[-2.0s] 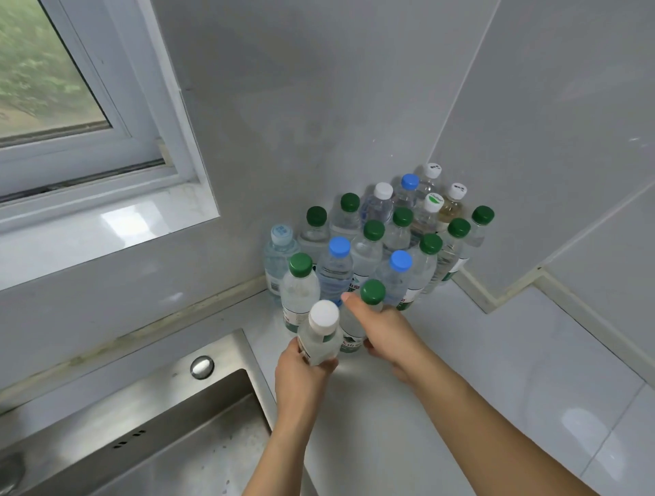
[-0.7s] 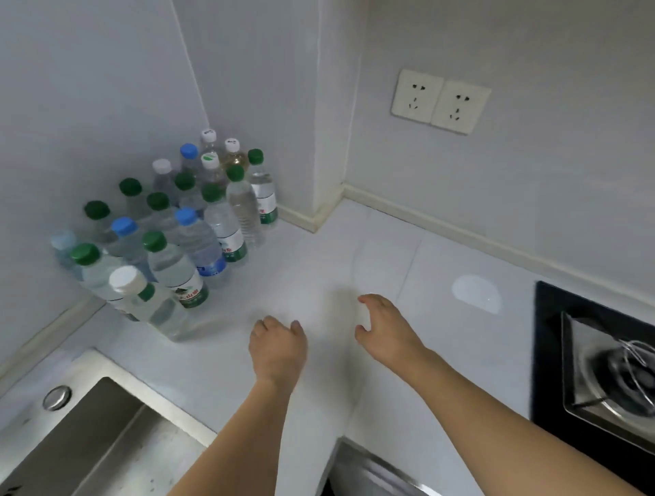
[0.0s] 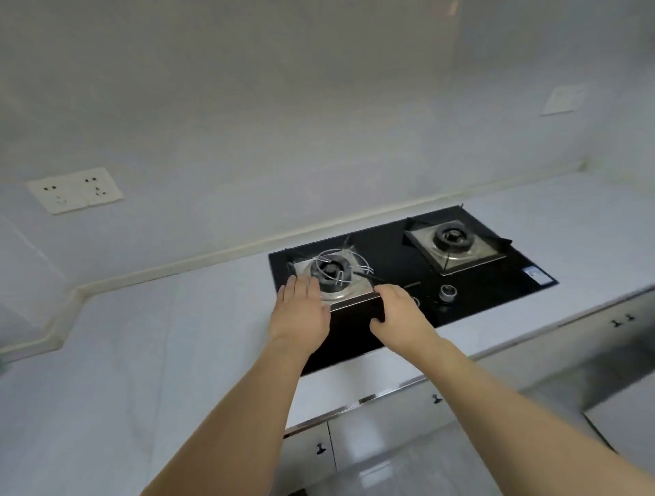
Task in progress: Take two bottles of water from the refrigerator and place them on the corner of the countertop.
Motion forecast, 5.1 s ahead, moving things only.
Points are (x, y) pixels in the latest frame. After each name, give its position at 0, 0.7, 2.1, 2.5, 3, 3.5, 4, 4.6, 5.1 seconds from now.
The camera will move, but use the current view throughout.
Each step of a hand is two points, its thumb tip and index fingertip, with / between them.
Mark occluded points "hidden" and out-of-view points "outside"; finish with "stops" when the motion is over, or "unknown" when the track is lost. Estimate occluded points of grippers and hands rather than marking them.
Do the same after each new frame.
left hand: (326, 298)/(312, 272) (614, 264)/(607, 236) outside outside outside outside outside outside outside
right hand: (375, 320)/(376, 288) (654, 302)/outside outside outside outside outside outside outside outside

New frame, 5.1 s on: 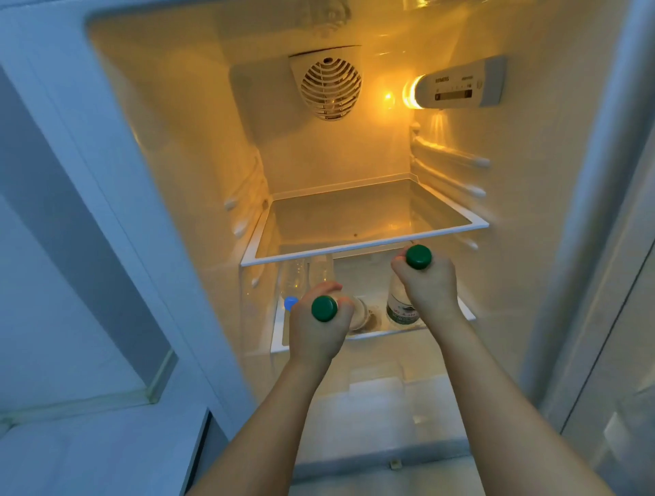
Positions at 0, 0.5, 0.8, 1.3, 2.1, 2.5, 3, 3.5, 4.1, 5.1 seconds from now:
green-capped labeled water bottle: (346, 312) (306, 394) (277, 480) outside hidden hidden hidden hidden hidden hidden
green-capped labeled water bottle: (406, 290) (390, 344) (343, 417) outside hidden hidden hidden hidden hidden hidden
left hand: (344, 297)/(343, 284) (298, 350)/(295, 364) (262, 435)/(263, 446) outside unknown
right hand: (397, 260)/(409, 274) (373, 297)/(376, 306) (314, 371)/(321, 378) outside unknown

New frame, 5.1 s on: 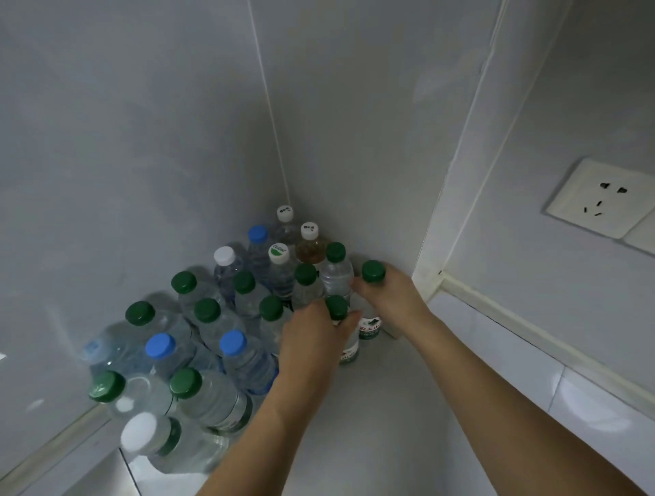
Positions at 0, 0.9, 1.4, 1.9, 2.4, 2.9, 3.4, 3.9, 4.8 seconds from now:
left hand: (354, 306)/(330, 320) (456, 420)/(425, 376) outside unknown
right hand: (347, 277)/(356, 278) (564, 470)/(574, 403) outside unknown

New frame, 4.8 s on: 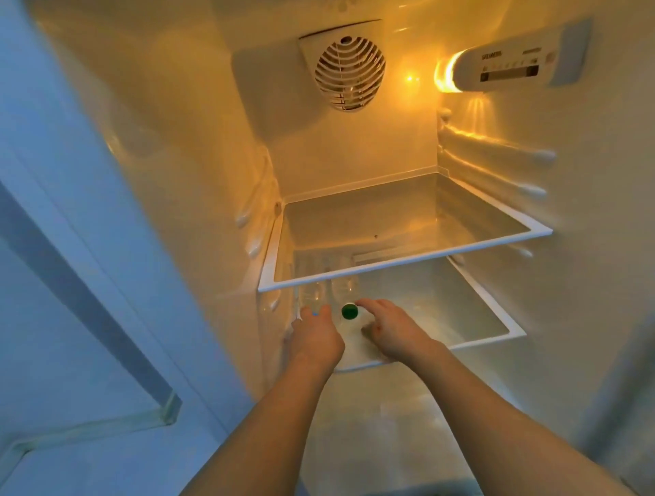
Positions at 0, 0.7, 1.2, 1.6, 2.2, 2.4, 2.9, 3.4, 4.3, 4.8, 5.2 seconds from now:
clear bottle with light blue cap: (312, 300) (311, 303) (320, 319) (336, 326) (339, 347) (334, 376) outside outside hidden hidden hidden
clear green-capped bottle with small label: (347, 295) (359, 296) (402, 303) (416, 317) (417, 337) (421, 363) (383, 489) outside hidden hidden hidden
left hand: (324, 330)/(326, 309) (324, 338)/(326, 328) (326, 298)/(317, 299) (345, 283)/(322, 292) (335, 299)/(337, 295) (330, 313)/(333, 310) (244, 457)/(250, 462) outside unknown
right hand: (372, 324)/(354, 300) (361, 323)/(365, 309) (398, 285)/(406, 283) (406, 278)/(424, 273) (415, 280)/(421, 294) (413, 298)/(419, 308) (357, 402)/(367, 417) outside unknown

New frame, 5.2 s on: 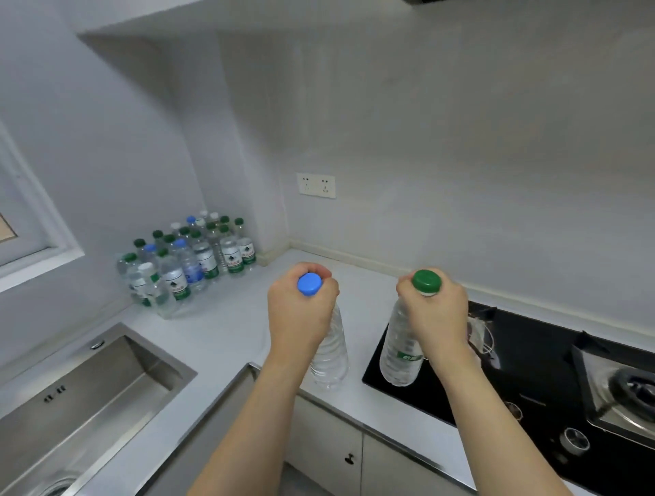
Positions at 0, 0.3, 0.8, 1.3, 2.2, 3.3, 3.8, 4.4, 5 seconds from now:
clear bottle with light blue cap: (324, 337) (262, 326) (254, 256) (249, 237) (183, 254) (192, 270) (200, 270) stops
clear green-capped bottle with small label: (406, 335) (327, 306) (302, 239) (286, 220) (209, 236) (204, 241) (211, 254) stops
left hand: (328, 283)/(332, 278) (264, 280)/(267, 276) (252, 228)/(255, 224) (245, 215)/(248, 212) (190, 247)/(189, 243) (203, 281)/(191, 274) (209, 282)/(202, 280) (223, 273)/(211, 279) (318, 256)/(314, 252)
right hand: (404, 279)/(407, 289) (327, 267)/(328, 272) (301, 218)/(304, 222) (285, 206)/(288, 209) (211, 235)/(214, 235) (211, 232)/(215, 249) (223, 251)/(217, 264) (255, 253)/(253, 262) (352, 254)/(356, 264)

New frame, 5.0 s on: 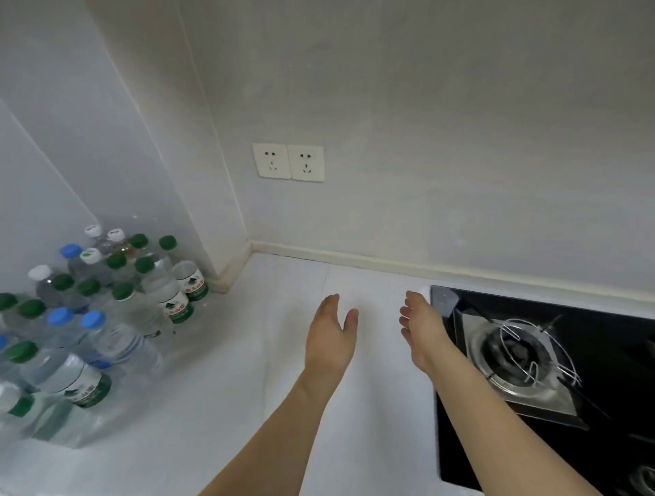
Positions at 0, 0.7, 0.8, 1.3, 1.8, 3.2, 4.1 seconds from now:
left hand: (351, 306)/(333, 292) (650, 346)/(618, 308) outside outside unknown
right hand: (405, 293)/(403, 299) outside outside unknown

